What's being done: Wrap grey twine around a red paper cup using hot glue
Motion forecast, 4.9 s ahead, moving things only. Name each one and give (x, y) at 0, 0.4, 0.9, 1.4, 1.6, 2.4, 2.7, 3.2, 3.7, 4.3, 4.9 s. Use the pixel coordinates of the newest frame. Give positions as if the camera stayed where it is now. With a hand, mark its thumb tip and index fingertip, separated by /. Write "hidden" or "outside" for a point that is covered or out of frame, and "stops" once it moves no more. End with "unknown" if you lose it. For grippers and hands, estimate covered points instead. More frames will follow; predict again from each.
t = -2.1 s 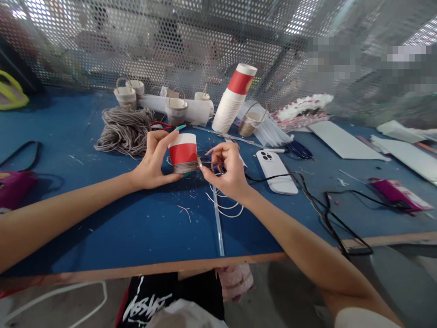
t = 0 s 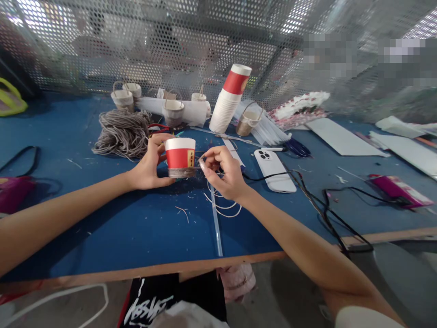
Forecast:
red and white paper cup: (180, 157) (180, 154) (179, 153) (177, 151) (178, 152) (187, 159) (185, 158) (173, 145) (175, 147) (180, 154) (182, 157)
strand of grey twine: (199, 167) (199, 165) (199, 165) (197, 161) (197, 163) (199, 174) (191, 177) (178, 175) (186, 172) (188, 171) (193, 169)
left hand: (178, 180)/(174, 141) (178, 181)/(172, 138) (177, 182)/(171, 138) (175, 181)/(168, 136) (173, 183)/(169, 135) (180, 183)/(175, 135) (184, 173)/(178, 138) (180, 163)/(160, 128) (181, 166)/(163, 132) (179, 168)/(173, 139) (183, 173)/(175, 141)
right hand: (202, 167)/(205, 158) (200, 168)/(207, 155) (197, 169)/(205, 157) (199, 171)/(206, 151) (198, 183)/(200, 140) (196, 178)/(192, 139) (191, 178)/(191, 139) (189, 196)/(178, 170) (188, 183)/(195, 160) (184, 176)/(205, 182) (186, 171)/(209, 176)

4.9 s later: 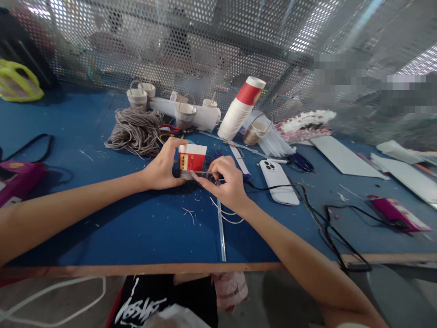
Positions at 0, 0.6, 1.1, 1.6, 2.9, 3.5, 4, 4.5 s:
red and white paper cup: (192, 160) (190, 157) (190, 155) (172, 138) (183, 154) (185, 152) (189, 152) (190, 160)
strand of grey twine: (203, 173) (205, 170) (207, 167) (189, 164) (191, 175) (193, 176) (198, 175) (191, 179)
left hand: (191, 175)/(188, 144) (188, 174)/(184, 141) (188, 175)/(183, 140) (177, 161)/(164, 117) (181, 173)/(186, 133) (180, 174)/(182, 128) (183, 178)/(179, 136) (188, 182)/(189, 138)
right hand: (196, 174)/(218, 181) (199, 170)/(220, 181) (204, 171)/(223, 180) (224, 166)/(233, 152) (208, 189)/(201, 190) (213, 188)/(207, 193) (203, 186)/(219, 161) (201, 181)/(191, 176)

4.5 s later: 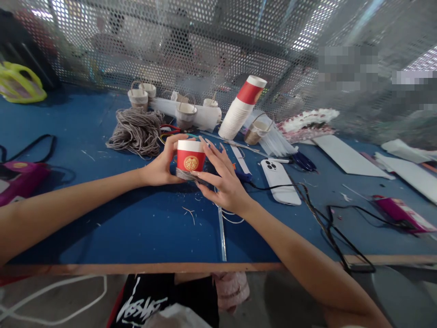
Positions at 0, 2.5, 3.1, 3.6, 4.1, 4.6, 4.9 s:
red and white paper cup: (190, 159) (116, 45) (183, 148) (185, 149) stops
strand of grey twine: (192, 179) (139, 174) (161, 192) stops
blue hot glue gun: (239, 173) (256, 151) (235, 157) (227, 163) stops
left hand: (188, 182)/(189, 138) (124, 61)/(112, 54) (190, 167)/(177, 139) (187, 166)/(180, 135) (187, 168)/(185, 134) stops
right hand: (201, 181)/(192, 176) (241, 144)/(247, 145) (220, 166)/(224, 173) (212, 172)/(216, 172) (211, 174)/(217, 176) stops

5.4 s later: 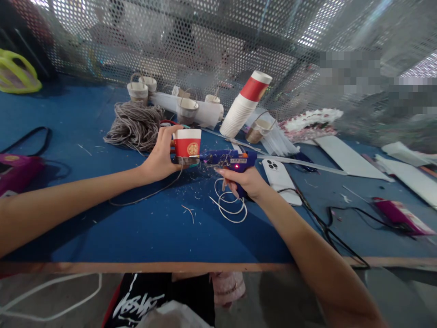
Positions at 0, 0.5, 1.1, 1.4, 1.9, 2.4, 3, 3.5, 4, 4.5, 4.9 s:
strand of grey twine: (162, 189) (161, 189) (160, 190) (160, 190) (159, 190) (159, 190) (159, 190) (181, 174) (184, 178) (198, 166) (208, 164)
blue hot glue gun: (232, 159) (235, 158) (237, 157) (238, 156) (240, 155) (239, 154) (229, 160) (223, 161) stops
left hand: (190, 166)/(183, 129) (189, 166)/(181, 130) (188, 165)/(179, 128) (188, 165)/(178, 128) (188, 164)/(177, 127) (189, 164)/(177, 126) (190, 163)/(180, 117) (189, 159)/(175, 115) (191, 164)/(183, 128) (193, 166)/(185, 124) (192, 170)/(187, 127)
right hand: (213, 171)/(223, 176) (215, 170)/(226, 175) (216, 168)/(231, 176) (217, 166)/(231, 174) (219, 166)/(233, 174) (220, 165)/(234, 175) (224, 169)/(230, 152) (194, 173)/(208, 169) (196, 168)/(204, 169) (210, 167)/(207, 169) (205, 169)/(224, 159)

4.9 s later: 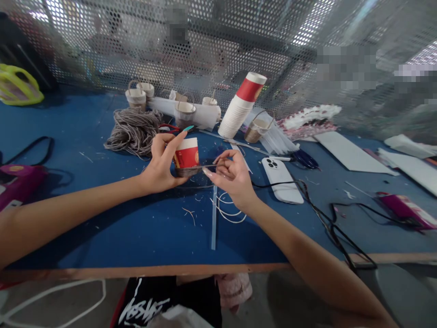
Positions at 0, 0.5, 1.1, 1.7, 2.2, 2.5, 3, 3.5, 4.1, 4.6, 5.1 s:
strand of grey twine: (207, 166) (209, 166) (209, 167) (213, 163) (215, 163) (216, 163) (217, 164) (217, 164) (217, 164) (217, 165) (215, 170)
left hand: (192, 173)/(185, 131) (193, 177)/(187, 135) (194, 179)/(189, 137) (194, 176)/(185, 132) (195, 179)/(184, 132) (194, 182)/(182, 133) (193, 183)/(182, 133) (193, 185)/(183, 137) (190, 186)/(177, 138) (187, 186)/(171, 135) (191, 191)/(177, 145)
right hand: (204, 171)/(222, 161) (199, 172)/(223, 155) (195, 175)/(220, 155) (206, 168)/(225, 154) (208, 167)/(228, 153) (207, 169)/(228, 153) (207, 167)/(231, 153) (209, 170)/(229, 154) (208, 170)/(230, 156) (210, 170)/(229, 156) (204, 175)/(226, 156)

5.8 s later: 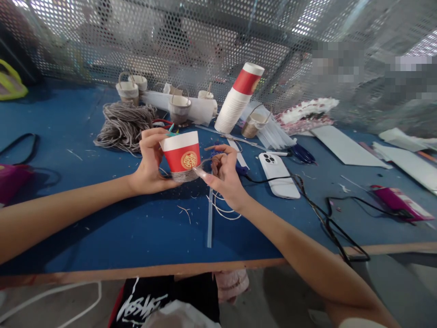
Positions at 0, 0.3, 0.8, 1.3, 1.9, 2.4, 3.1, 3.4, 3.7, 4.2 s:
red and white paper cup: (182, 156) (183, 156) (183, 158) (181, 155) (185, 157) (192, 157) (189, 153) (187, 152) (164, 125) (189, 149)
strand of grey twine: (207, 160) (207, 160) (206, 163) (211, 164) (203, 174) (203, 177) (197, 177) (193, 174) (184, 173) (178, 181)
left hand: (186, 185)/(165, 139) (187, 184)/(166, 139) (188, 185)/(166, 141) (186, 185)/(165, 139) (187, 184)/(175, 134) (188, 177)/(185, 131) (184, 169)/(184, 133) (179, 166)/(184, 131) (174, 147)/(149, 116) (187, 170)/(181, 136)
right hand: (196, 173)/(212, 151) (200, 172)/(214, 150) (203, 165)/(213, 150) (201, 168)/(224, 148) (194, 191)/(208, 138) (196, 183)/(207, 141) (193, 186)/(206, 141) (196, 183)/(201, 146) (198, 219)/(188, 224) (228, 173)/(229, 157)

